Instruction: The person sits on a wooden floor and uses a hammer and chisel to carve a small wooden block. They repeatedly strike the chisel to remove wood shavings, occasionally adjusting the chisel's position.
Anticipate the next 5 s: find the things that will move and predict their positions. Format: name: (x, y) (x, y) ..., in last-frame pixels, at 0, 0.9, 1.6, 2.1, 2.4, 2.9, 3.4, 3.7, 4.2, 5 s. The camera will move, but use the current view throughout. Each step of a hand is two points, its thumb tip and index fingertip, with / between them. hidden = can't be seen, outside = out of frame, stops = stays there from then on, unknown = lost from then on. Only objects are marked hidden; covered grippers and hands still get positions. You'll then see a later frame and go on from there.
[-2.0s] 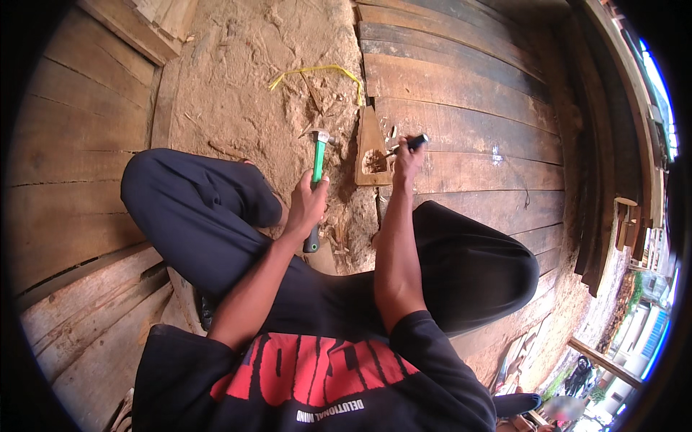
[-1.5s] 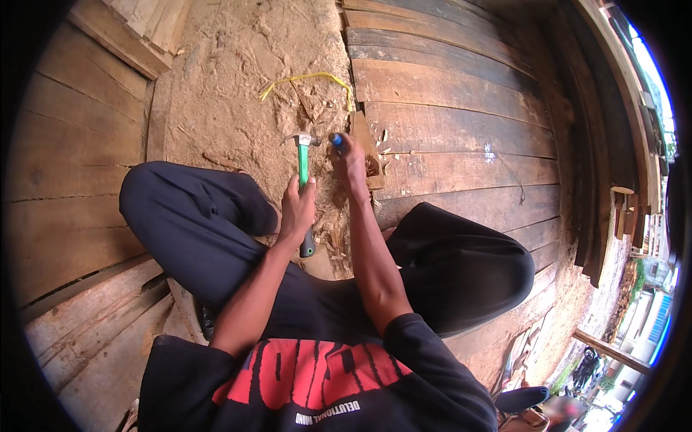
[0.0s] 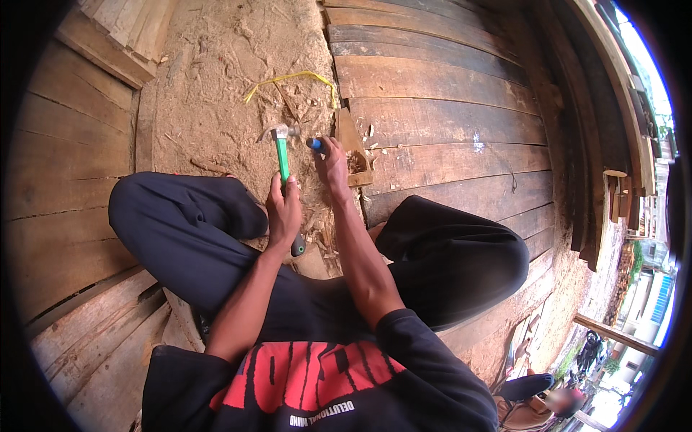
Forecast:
green-handled claw hammer: (285, 173) (279, 170) (286, 174) (282, 179) (279, 183) (278, 184) (273, 180) (270, 181) (271, 180) (278, 186)
blue-handled chisel: (329, 150) (322, 148) (323, 148) (320, 150) (314, 153) (313, 153) stops
left hand: (291, 179)/(293, 183) (286, 175)/(289, 184) (289, 183)/(286, 179) (285, 184)/(282, 182) (283, 187)/(279, 186) (284, 191)/(276, 185) (286, 186)/(281, 186) (283, 185)/(278, 186) (286, 187)/(272, 182) (292, 187)/(278, 186)
right hand: (314, 151)/(320, 138) (312, 150)/(314, 137) (312, 151)/(316, 138) (309, 153)/(311, 141) (305, 156)/(305, 144) (304, 158)/(305, 145) (301, 157)/(302, 145) (302, 157)/(303, 144) (302, 159)/(304, 148) (301, 161)/(303, 151)

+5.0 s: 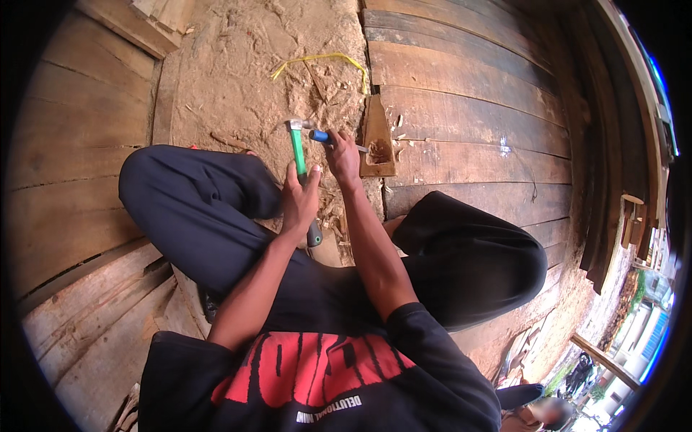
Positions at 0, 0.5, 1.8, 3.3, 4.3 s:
green-handled claw hammer: (301, 166) (308, 164) (284, 166) (276, 166) (302, 175)
blue-handled chisel: (337, 141) (349, 132) (332, 140) (331, 139) (339, 143)
left hand: (315, 169)/(300, 167) (319, 163)/(315, 172) (293, 169)/(296, 171) (288, 167)/(288, 165) (303, 178)/(305, 176)
right hand: (326, 143)/(329, 133) (341, 132)/(344, 121) (322, 142)/(324, 134) stops

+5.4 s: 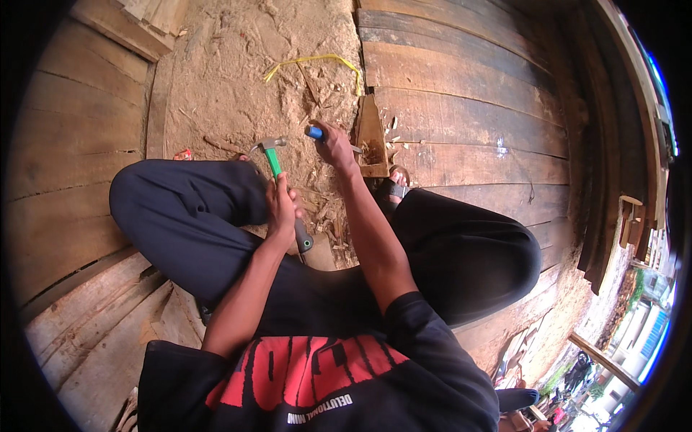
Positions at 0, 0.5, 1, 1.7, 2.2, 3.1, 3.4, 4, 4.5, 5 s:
green-handled claw hammer: (279, 178) (282, 176) (283, 172) (271, 171) (277, 169) (275, 169) (279, 153) (281, 155) (290, 158) (285, 161)
blue-handled chisel: (332, 139) (317, 158) (317, 163) (320, 156) (330, 147) (337, 140) stops
left hand: (283, 175)/(287, 181) (292, 172)/(290, 174) (291, 166)/(291, 169) (285, 167)/(281, 168) (287, 166)/(286, 172) (282, 164)/(284, 171) (285, 160)/(286, 160) (291, 161)/(293, 162) (294, 164)/(294, 165) (294, 167)/(286, 163)
right hand: (319, 134)/(315, 121) (307, 162)/(308, 160) (302, 165)/(306, 164) (312, 157)/(314, 155) (315, 148)/(316, 142) (321, 139)/(324, 135) stops

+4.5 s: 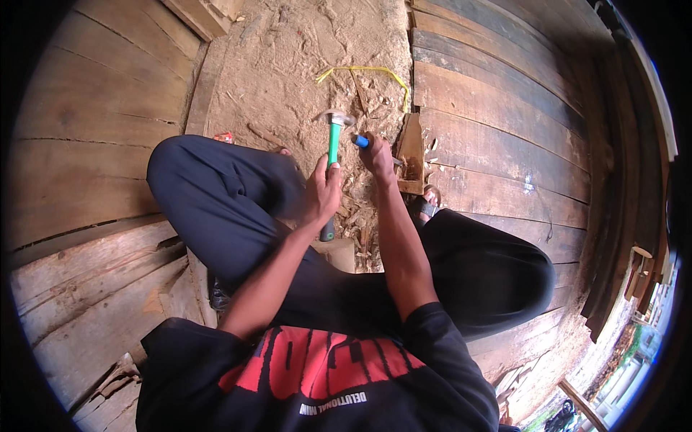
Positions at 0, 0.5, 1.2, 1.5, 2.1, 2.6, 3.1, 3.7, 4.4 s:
left hand: (336, 166)/(336, 167) (335, 169)/(328, 164) (336, 170)/(324, 159) (336, 167)/(329, 160) (337, 173)/(332, 167) (332, 170)/(328, 164) (333, 174)/(327, 165) (330, 172)/(327, 166) (329, 171)/(329, 173)

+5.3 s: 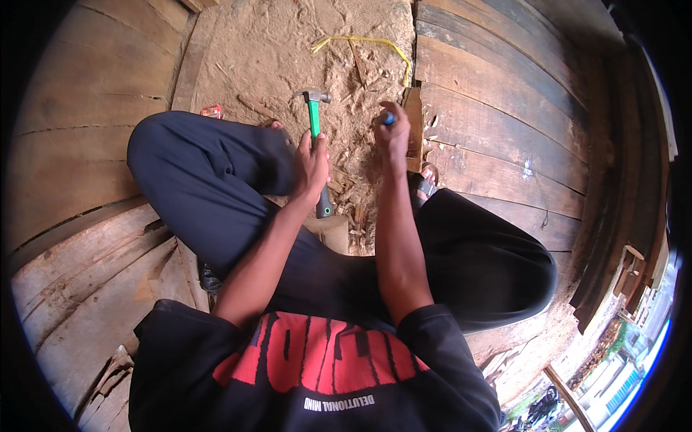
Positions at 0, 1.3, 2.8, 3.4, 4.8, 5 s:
blue-handled chisel: (393, 125) (365, 126) (369, 128) (369, 128) (368, 120) (370, 116)
left hand: (324, 136)/(325, 137) (323, 151)/(324, 155) (324, 147)/(326, 154) (323, 142)/(325, 146) (318, 139)/(316, 139) (317, 136)/(317, 138)
right hand: (385, 116)/(385, 106) (350, 117)/(353, 114) (357, 121)/(356, 119) (358, 121)/(358, 122) (357, 110)/(357, 112) (360, 107)/(359, 109)

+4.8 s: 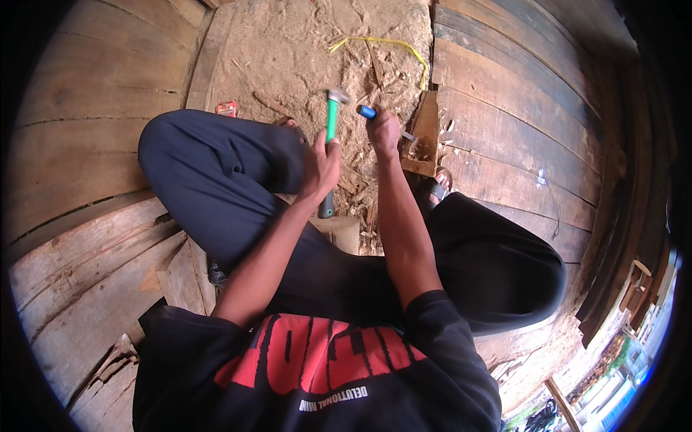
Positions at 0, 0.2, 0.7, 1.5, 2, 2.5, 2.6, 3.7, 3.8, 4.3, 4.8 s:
green-handled claw hammer: (330, 138) (325, 134) (325, 113) (335, 108) (328, 109) (333, 123) (339, 128) (338, 129) (327, 121) (331, 121) (315, 118)
left hand: (333, 140)/(331, 139) (332, 136)/(331, 138) (331, 114)/(332, 112) (339, 110)/(336, 103) (331, 112)/(334, 111) (335, 124)/(335, 122) (341, 129)/(339, 130) (338, 131)/(339, 132) (332, 124)/(335, 129) (334, 122)/(336, 126) (323, 119)/(326, 121)

